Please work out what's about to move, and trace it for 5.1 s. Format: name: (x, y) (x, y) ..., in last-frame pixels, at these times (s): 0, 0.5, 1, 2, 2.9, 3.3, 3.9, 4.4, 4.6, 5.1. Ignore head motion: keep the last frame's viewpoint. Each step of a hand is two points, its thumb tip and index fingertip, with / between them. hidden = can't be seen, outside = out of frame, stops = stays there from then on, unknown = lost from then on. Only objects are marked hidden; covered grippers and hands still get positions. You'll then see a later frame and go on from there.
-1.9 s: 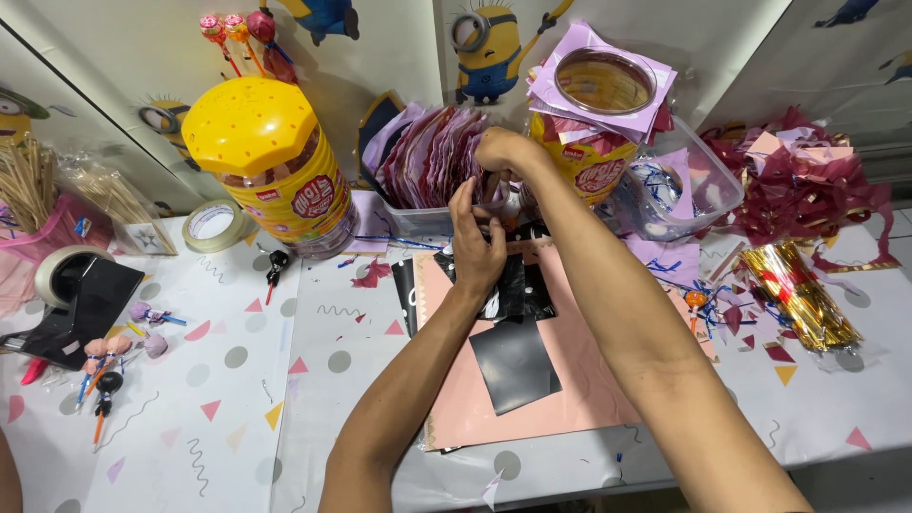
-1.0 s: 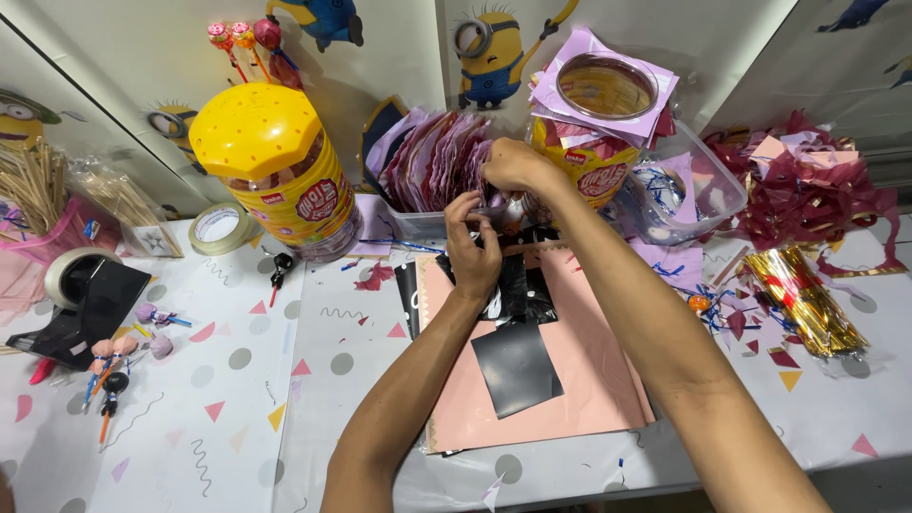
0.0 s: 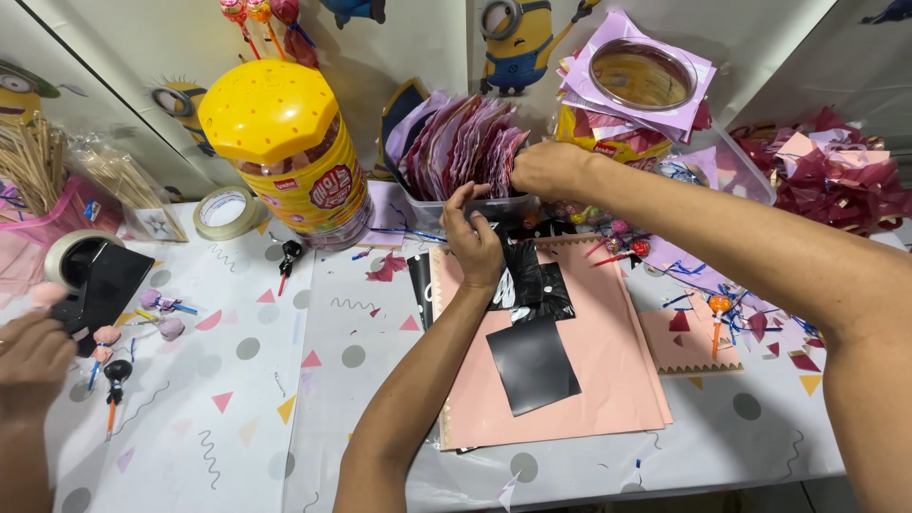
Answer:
purple lollipop: hidden hidden hidden hidden (643, 244) (643, 244) (634, 229) (583, 206) (554, 224) (547, 251)
black patterned wrapper square: (513, 256) (513, 256) (513, 256) (513, 256) (518, 251) (520, 240) (524, 241) (508, 231) stops
left hand: (474, 214)/(474, 184) (484, 215)/(485, 184) (510, 211)/(501, 167) (527, 205)/(526, 180) (463, 254)/(475, 246) (488, 228)/(486, 223) (502, 239)/(494, 219) (532, 249)/(520, 223) (510, 237)/(512, 234) (512, 229)/(520, 227)
right hand: (528, 177)/(537, 186) (523, 166)/(533, 179) (528, 135)/(514, 144) (638, 121)/(635, 99) outside/(847, 140) (714, 170)/(705, 172) (629, 211)/(625, 204) (596, 201)/(573, 193) (565, 221)/(545, 215) (524, 241)/(520, 246)

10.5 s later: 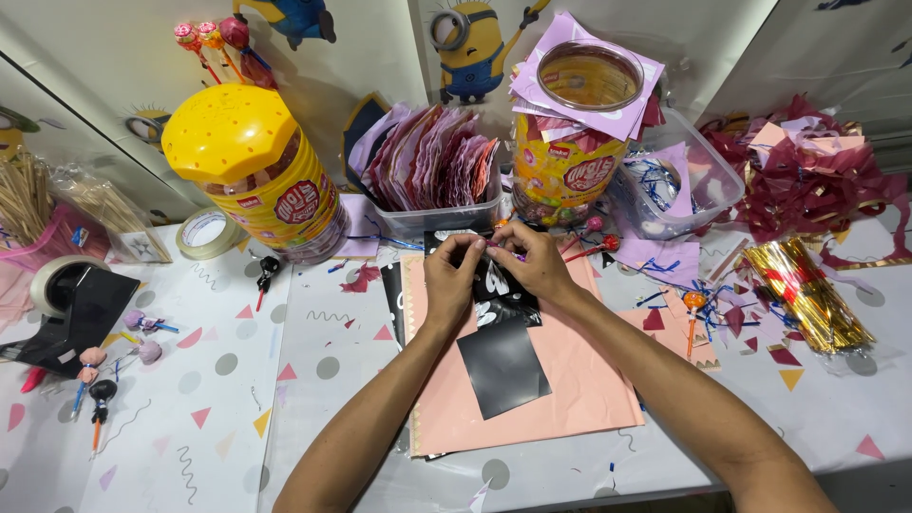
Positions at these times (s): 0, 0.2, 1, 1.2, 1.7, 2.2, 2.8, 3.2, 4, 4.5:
purple lollipop: (499, 248) (500, 247) (500, 244) (500, 242) (501, 238) (495, 238) (494, 243) (496, 238) (508, 230) (511, 257)
left hand: (481, 241)/(483, 240) (484, 242)/(485, 242) (484, 243)/(484, 234) (486, 246)/(490, 243) (485, 245)/(487, 245) (487, 246)/(487, 250) (487, 250)/(486, 255) (486, 253)/(484, 259) (489, 246)/(493, 248) (479, 245)/(478, 244)
right hand: (492, 250)/(492, 242) (494, 244)/(496, 242) (494, 247)/(499, 241) (497, 240)/(499, 238) (498, 242)/(502, 235) (499, 238)/(502, 248) (497, 242)/(501, 248) (502, 236)/(501, 245) (508, 225)/(510, 221) (493, 248)/(498, 260)

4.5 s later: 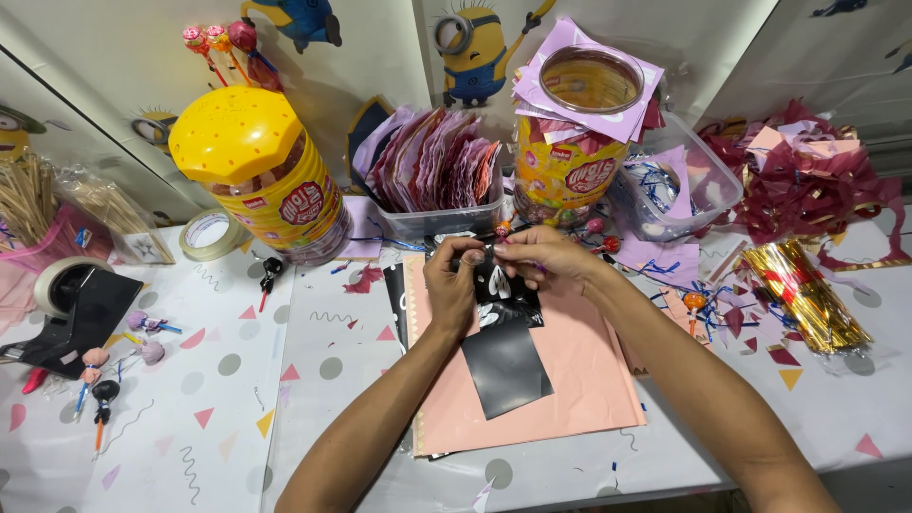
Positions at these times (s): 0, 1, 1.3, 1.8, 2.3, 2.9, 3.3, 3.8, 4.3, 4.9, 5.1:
purple lollipop: (513, 256) (499, 263) (502, 262) (510, 246) (507, 265) (503, 292) (506, 284) (518, 254) (558, 245) (620, 172) (612, 185)
left hand: (481, 245)/(481, 244) (503, 273)/(461, 206) (508, 274)/(467, 206) (488, 273)/(514, 258) (494, 281)/(527, 287) (500, 318)/(523, 316) (495, 317)/(523, 313) (487, 266)/(518, 310) (480, 246)/(524, 305) (484, 250)/(525, 303) (487, 249)/(526, 303)
right hand: (496, 248)/(500, 260) (503, 274)/(493, 263) (501, 272)/(502, 265) (494, 258)/(497, 256) (491, 236)/(489, 230) (500, 289)/(510, 299) (504, 300)/(511, 299) (490, 251)/(494, 247) (530, 236)/(535, 238) (605, 160)/(611, 157) (588, 173)/(592, 173)

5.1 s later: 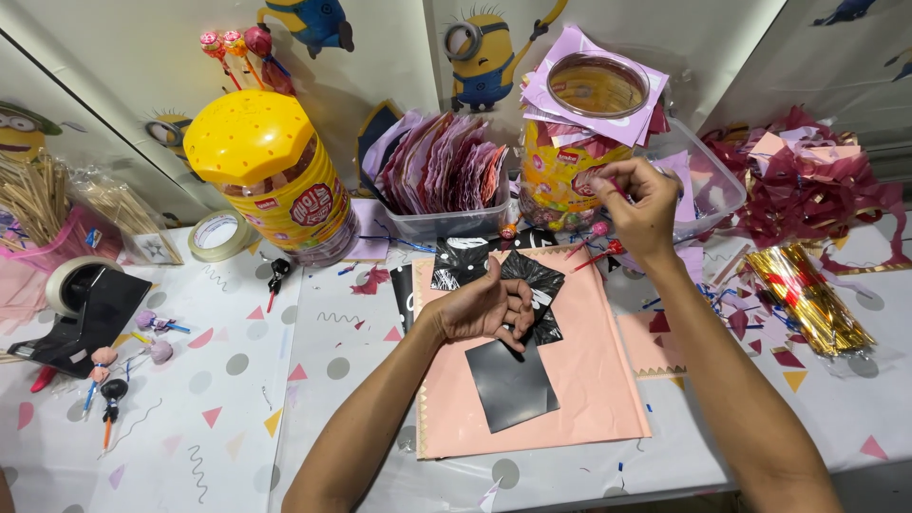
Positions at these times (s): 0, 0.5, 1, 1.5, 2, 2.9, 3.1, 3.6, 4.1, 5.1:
purple lollipop: (618, 188) (624, 178) (623, 174) (544, 242) (526, 231) (494, 252) (500, 241) (496, 246) stops
black patterned wrapper square: (460, 261) (460, 261) (460, 261) (461, 252) (486, 251) (475, 257) (486, 250) (476, 240) (482, 249) (472, 243)
left hand: (494, 251)/(533, 305) (496, 252)/(535, 306) (496, 253)/(537, 305) (493, 243)/(496, 248) (501, 267)/(493, 225) (497, 263)/(469, 233) (472, 237)/(496, 239) (492, 252)/(477, 214) (479, 244)/(491, 231) (467, 241)/(472, 232)
right hand: (595, 177)/(599, 177) (602, 167)/(612, 164) (608, 161)/(633, 162) (549, 222)/(537, 244) (542, 222)/(539, 223) (507, 259)/(505, 251) (508, 255)/(506, 254) (506, 262)/(507, 263) (505, 260)/(503, 262) (514, 254)/(510, 268)

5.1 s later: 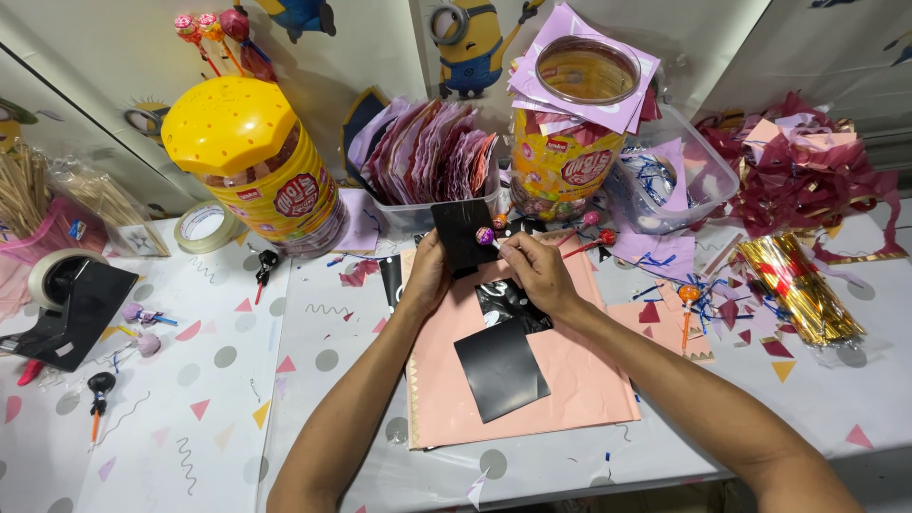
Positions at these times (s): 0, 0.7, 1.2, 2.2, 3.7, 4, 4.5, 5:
purple lollipop: (486, 237) (496, 251) (499, 237) hidden hidden (507, 250) (505, 247) hidden
black patterned wrapper square: (465, 234) (486, 246) (494, 231) (487, 243) (491, 240) stops
left hand: (460, 231)/(465, 223) (485, 240)/(484, 230) (479, 241)/(486, 213) (492, 242)/(492, 248) (490, 242)/(481, 222) (485, 241)/(477, 216) (490, 243)/(474, 217) (493, 245)/(477, 213)
right hand: (506, 245)/(503, 259) (501, 258)/(504, 260) (507, 244)/(505, 247) (503, 245)/(499, 244) (499, 251)/(501, 245) (498, 251)/(501, 249) (501, 247)/(504, 238) (491, 247)/(493, 248)

